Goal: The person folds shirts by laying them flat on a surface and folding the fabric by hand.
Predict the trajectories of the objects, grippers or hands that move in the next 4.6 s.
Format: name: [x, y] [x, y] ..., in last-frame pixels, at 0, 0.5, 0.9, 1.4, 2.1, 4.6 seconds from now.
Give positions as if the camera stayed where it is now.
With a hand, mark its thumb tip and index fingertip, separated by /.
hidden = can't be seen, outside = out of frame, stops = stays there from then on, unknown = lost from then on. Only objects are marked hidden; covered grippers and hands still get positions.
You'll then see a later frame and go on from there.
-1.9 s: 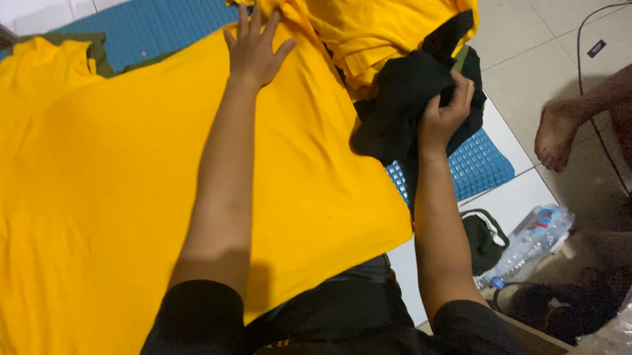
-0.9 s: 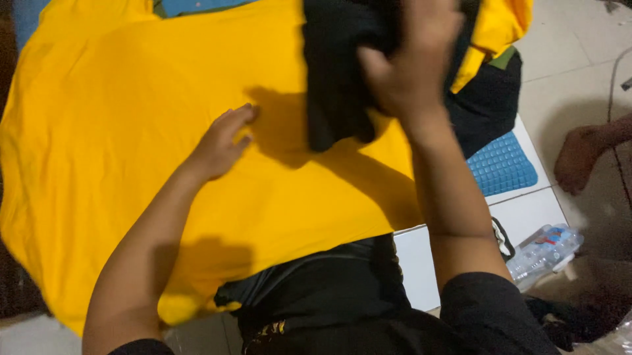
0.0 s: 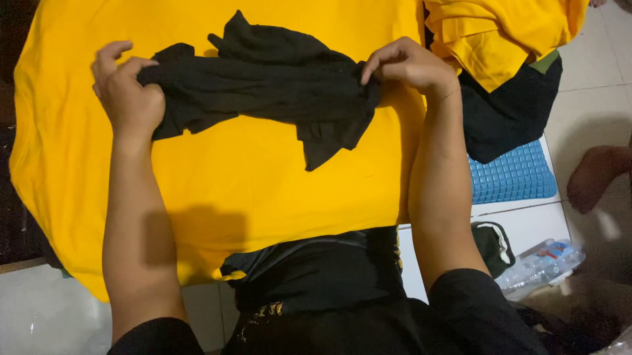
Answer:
black t-shirt: [272, 87] [259, 90] [238, 93] [247, 95] [246, 109] [185, 118]
left hand: [142, 93]/[152, 65] [123, 62]/[89, 39] [296, 145]/[287, 89] [262, 115]/[262, 109] [213, 77]/[201, 53] [86, 196]/[85, 201]
right hand: [379, 72]/[363, 81] [341, 81]/[349, 75] [329, 75]/[298, 95] [299, 82]/[291, 75] [285, 146]/[280, 130] [149, 34]/outside

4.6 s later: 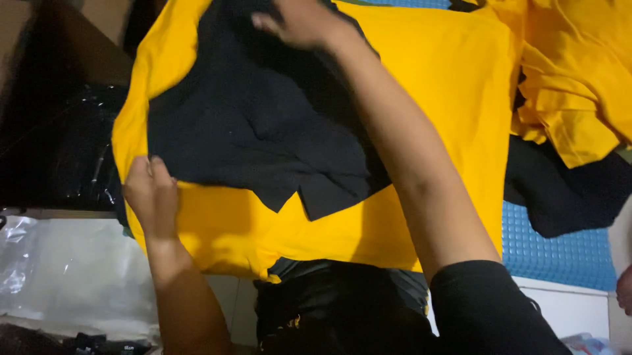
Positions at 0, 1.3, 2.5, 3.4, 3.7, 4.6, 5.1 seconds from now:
black t-shirt: [267, 113] [259, 119] [251, 105] [258, 105] [254, 101] [280, 92] [286, 89]
left hand: [165, 161]/[162, 165] [160, 154]/[155, 157] [162, 1]/[156, 1] [246, 37]/[241, 16] [268, 53]/[260, 13] stops
right hand: [260, 34]/[252, 0] [206, 14]/[202, 7] outside [311, 70]/[330, 63] [322, 81]/[300, 69] [440, 38]/[455, 38] [464, 55]/[478, 50]

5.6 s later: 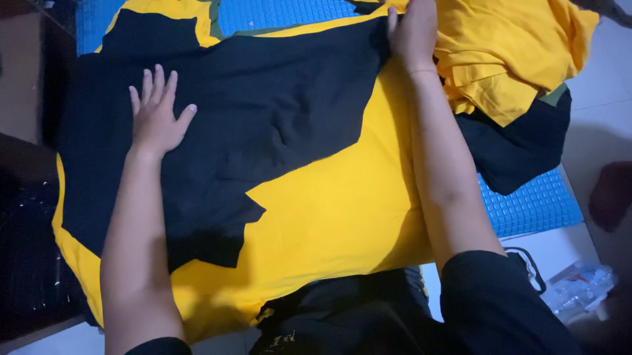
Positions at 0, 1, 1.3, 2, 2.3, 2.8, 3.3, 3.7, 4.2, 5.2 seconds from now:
black t-shirt: [222, 128] [214, 132] [206, 140] [262, 167] [259, 159] [257, 162] [256, 177] [252, 174] [255, 159] [250, 167]
left hand: [193, 105]/[174, 72] [251, 229]/[247, 211] [199, 232]/[197, 226] [169, 327]/[188, 296] [129, 269]/[96, 281] [129, 273]/[122, 282] [126, 306]/[93, 303] [219, 188]/[197, 158] [250, 127]/[237, 103] [145, 156]/[98, 141]
right hand: [392, 10]/[405, 4] [342, 106]/[338, 76] [315, 154]/[326, 88] [472, 157]/[470, 132] [431, 202]/[452, 157] [439, 205]/[449, 164] [452, 214]/[456, 169] [434, 59]/[431, 63] [395, 15]/[404, 15] [267, 121]/[255, 83]

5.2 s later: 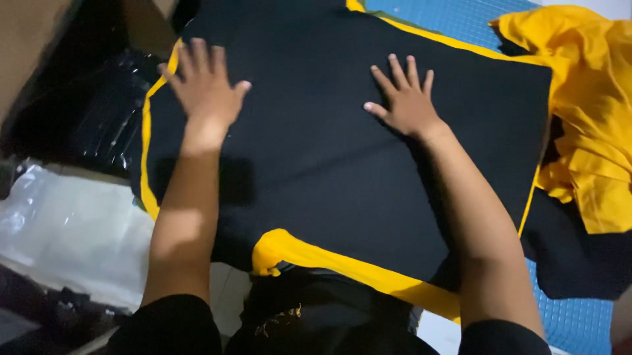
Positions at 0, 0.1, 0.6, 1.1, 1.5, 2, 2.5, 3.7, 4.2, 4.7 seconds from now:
black t-shirt: [331, 143] [331, 143] [329, 142] [338, 148] [330, 145] [357, 138] stops
yellow t-shirt: [588, 108] [588, 108] [588, 108] [588, 108] [588, 108] [588, 108] [588, 108] [615, 183] outside [612, 164]
left hand: [247, 81]/[217, 47] [207, 82]/[172, 64] [160, 120]/[143, 126] [196, 189]/[161, 193] [183, 227]/[160, 237] [171, 197]/[146, 194] [383, 117]/[388, 78] [474, 186]/[496, 145] stops
right hand: [366, 107]/[373, 67] [366, 105]/[374, 67] [373, 110]/[379, 78] [332, 250]/[320, 221] [481, 279]/[472, 253] [478, 300]/[502, 261] [420, 131]/[441, 96] outside outside [608, 163]/[620, 155]

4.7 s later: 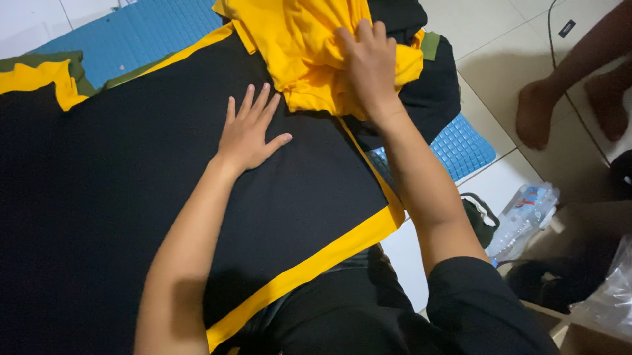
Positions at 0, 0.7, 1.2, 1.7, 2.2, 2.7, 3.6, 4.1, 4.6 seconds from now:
yellow t-shirt: [321, 54] [438, 80] [272, 141] stops
bundle of black shirts: [425, 89] [425, 89] [425, 89] [390, 65] [407, 79] [419, 89] [402, 75] [412, 72] [421, 89]
left hand: [291, 135]/[279, 95] [272, 78]/[260, 48] [240, 70]/[233, 53] [355, 31]/[332, 9] [383, 99]/[372, 84] [242, 96]/[208, 63] [185, 64]/[149, 62] [198, 63]/[179, 36] [179, 151]/[178, 128]
right hand: [348, 41]/[344, 31] [455, 65]/[474, 56] [301, 74]/[309, 70] [371, 81]/[399, 35] [407, 124]/[424, 91] [409, 122]/[434, 91] [419, 126]/[429, 101] [414, 122]/[429, 98] [383, 154]/[389, 140]

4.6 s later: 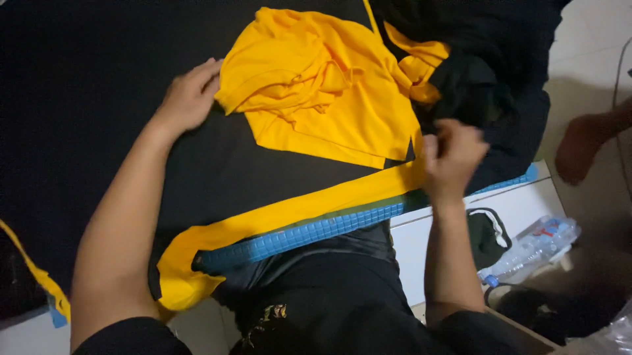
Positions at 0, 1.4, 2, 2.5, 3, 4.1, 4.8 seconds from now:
yellow t-shirt: [311, 87] [311, 87] [311, 87] [311, 87] [311, 87] [283, 93] [265, 108]
bundle of black shirts: [479, 79] [479, 79] [480, 95] [488, 94] [483, 82] [474, 79] [474, 79]
left hand: [222, 83]/[225, 60] [129, 167]/[96, 136] [270, 117]/[258, 69] [263, 117]/[253, 73] [260, 117]/[250, 74] [117, 62]/[115, 47] [122, 90]/[127, 80]
right hand: [428, 138]/[438, 125] [446, 136]/[506, 104] [464, 134]/[472, 131] [426, 124]/[522, 73] [449, 120]/[471, 112] [264, 140]/[245, 127] [272, 64]/[261, 46]

